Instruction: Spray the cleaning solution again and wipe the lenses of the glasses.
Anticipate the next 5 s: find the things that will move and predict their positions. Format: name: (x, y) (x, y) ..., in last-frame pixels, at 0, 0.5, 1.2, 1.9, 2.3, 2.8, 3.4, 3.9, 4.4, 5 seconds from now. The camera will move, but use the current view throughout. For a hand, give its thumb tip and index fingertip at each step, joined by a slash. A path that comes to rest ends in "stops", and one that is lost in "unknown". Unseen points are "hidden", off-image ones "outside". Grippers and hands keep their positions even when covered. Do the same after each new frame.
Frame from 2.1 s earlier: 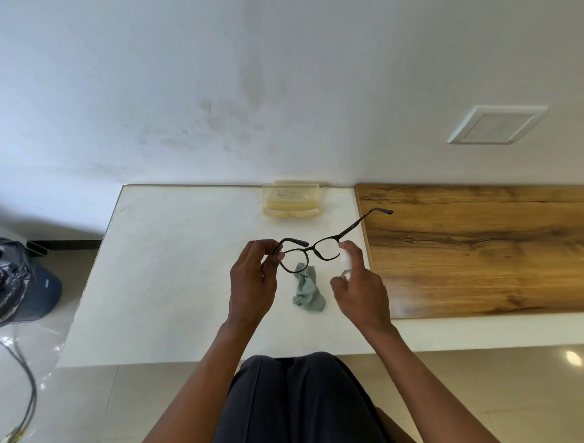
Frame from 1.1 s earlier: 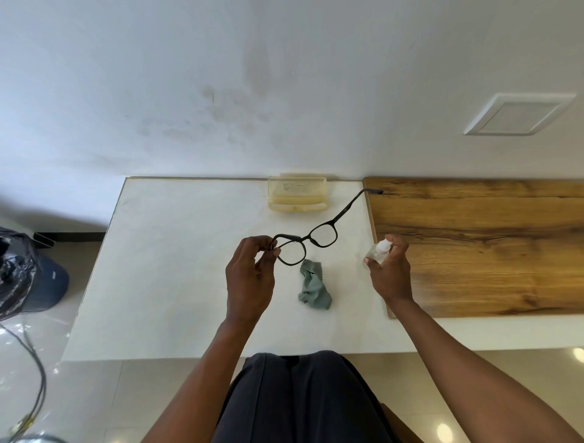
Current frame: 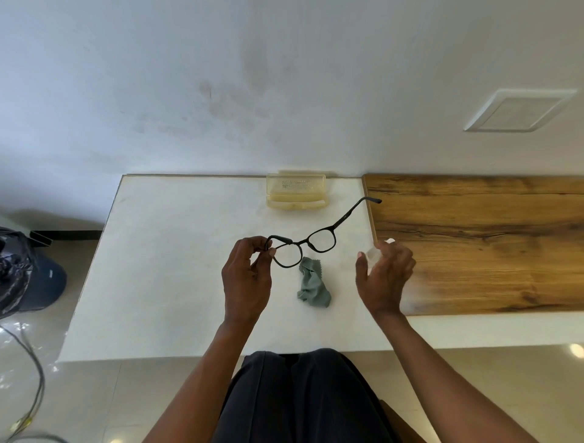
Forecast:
black-framed glasses: (304, 241) (300, 241) (299, 242) (307, 240) (312, 241) (315, 239) (314, 229) (316, 233) (318, 226) (318, 233)
green cleaning cloth: (313, 284) (313, 284) (312, 281) (327, 297) (305, 269) (298, 274) (302, 236) (299, 260) (305, 235) (297, 250)
left hand: (266, 250)/(265, 244) (261, 249)/(261, 244) (262, 250)/(261, 245) (270, 246)/(268, 241) (274, 247)/(273, 243) (275, 250)/(279, 248) (274, 248)/(276, 241) stops
right hand: (362, 253)/(377, 243) (329, 262)/(329, 267) (323, 270)/(320, 274) (331, 287)/(331, 282) (315, 251)/(315, 252) (297, 241)/(301, 243) (290, 254)/(299, 230) (299, 256)/(304, 251) (295, 254)/(298, 233) (302, 261)/(302, 238)

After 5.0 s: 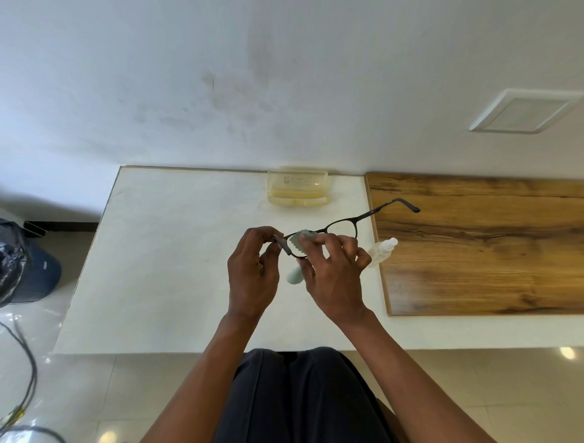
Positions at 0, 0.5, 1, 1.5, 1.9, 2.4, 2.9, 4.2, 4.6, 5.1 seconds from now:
green cleaning cloth: (301, 248) (309, 240) (305, 247) (310, 240) (310, 247) (312, 240) (306, 247) (307, 242) (301, 247) (304, 242)
right hand: (304, 259)/(305, 235) (302, 258)/(294, 230) (307, 249)/(313, 239) (303, 259)/(294, 230) (305, 256)/(310, 250) (303, 256)/(299, 231) (303, 256)/(311, 250) (299, 260)/(296, 233) (301, 256)/(304, 253) (297, 260)/(288, 235)

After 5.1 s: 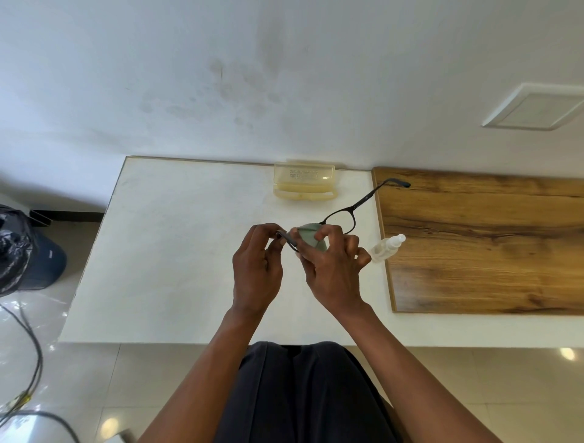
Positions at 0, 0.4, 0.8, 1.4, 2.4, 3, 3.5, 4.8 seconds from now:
black-framed glasses: (321, 224) (319, 226) (319, 223) (319, 223) (305, 228) (305, 229) (306, 228) (309, 232)
green cleaning cloth: (311, 236) (307, 240) (312, 235) (305, 240) (315, 261) (328, 250) (319, 250) (323, 255)
left hand: (274, 238)/(281, 233) (273, 238)/(279, 233) (274, 237)/(280, 234) (272, 237)/(278, 234) (264, 233)/(271, 232) (262, 235)/(269, 233) (261, 236)/(271, 232) (260, 241)/(269, 235)
right hand: (303, 254)/(295, 228) (303, 250)/(308, 241) (301, 253)/(305, 226) (306, 247)/(302, 239) (329, 238)/(325, 228) (342, 230)/(336, 223) (327, 228)/(327, 224) (338, 236)/(334, 238)

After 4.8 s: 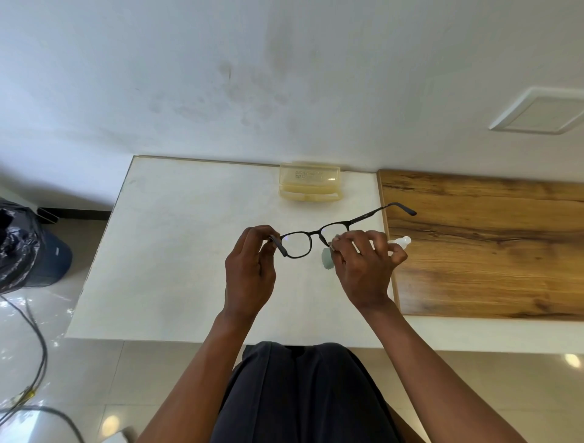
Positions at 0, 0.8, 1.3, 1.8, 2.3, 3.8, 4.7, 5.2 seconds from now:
green cleaning cloth: (328, 256) (329, 248) (329, 256) (339, 230) (329, 253) (332, 238) (334, 243) (332, 246)
left hand: (266, 241)/(275, 235) (267, 241)/(275, 235) (264, 236)/(270, 231) (260, 234)/(268, 227) (258, 236)/(269, 229) (256, 233)/(266, 227) (258, 236)/(267, 230) (257, 238)/(265, 233)
right hand: (343, 237)/(339, 239) (338, 238)/(327, 232) (342, 236)/(341, 232) (331, 242)/(326, 231) (334, 239)/(342, 240) (328, 244)/(336, 229) (332, 246)/(338, 228) (334, 249)/(329, 241)

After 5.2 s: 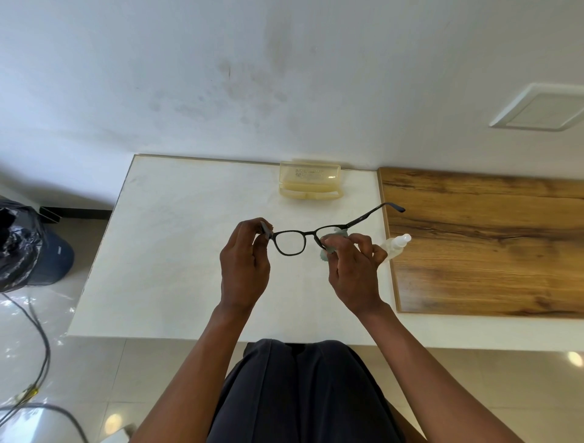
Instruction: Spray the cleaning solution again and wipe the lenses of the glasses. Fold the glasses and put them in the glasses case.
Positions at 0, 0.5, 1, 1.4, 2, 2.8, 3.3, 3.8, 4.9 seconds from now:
green cleaning cloth: (331, 243) (335, 245) (330, 251) (323, 262) (325, 276) (323, 280) stops
left hand: (257, 235)/(265, 230) (257, 234)/(266, 229) (257, 234)/(266, 228) (256, 233)/(264, 228) (254, 233)/(260, 230) (256, 234)/(258, 229) (261, 231)/(265, 218) (266, 247)/(289, 226) (273, 239)/(276, 235)
right hand: (334, 246)/(329, 239) (328, 247)/(341, 226) (330, 249)/(326, 239) (327, 250)/(331, 241) (335, 256)/(344, 256) (347, 236)/(348, 243) (350, 221)/(346, 214) (340, 228)/(338, 220) (351, 233)/(334, 214)

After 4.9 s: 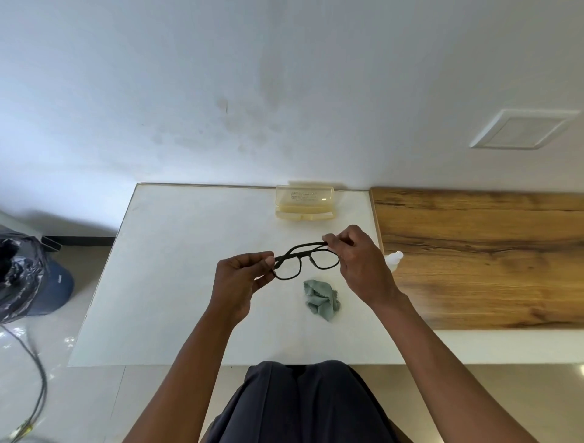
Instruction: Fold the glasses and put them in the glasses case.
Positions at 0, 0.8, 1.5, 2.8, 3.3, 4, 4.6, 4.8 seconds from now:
black-framed glasses: (306, 256) (304, 249) (304, 237) (311, 225) (308, 200) (308, 213) stops
left hand: (271, 261)/(273, 258) (284, 250)/(282, 249) (272, 251)/(274, 252) (283, 226)/(279, 217) (283, 194)/(277, 190) (283, 213)/(280, 207) stops
right hand: (345, 252)/(328, 235) (287, 278)/(293, 236) (312, 250)/(317, 232) (327, 224)/(333, 219) (334, 200)/(333, 197) (330, 215)/(331, 208) (331, 218)/(332, 210) (330, 220)/(332, 214)

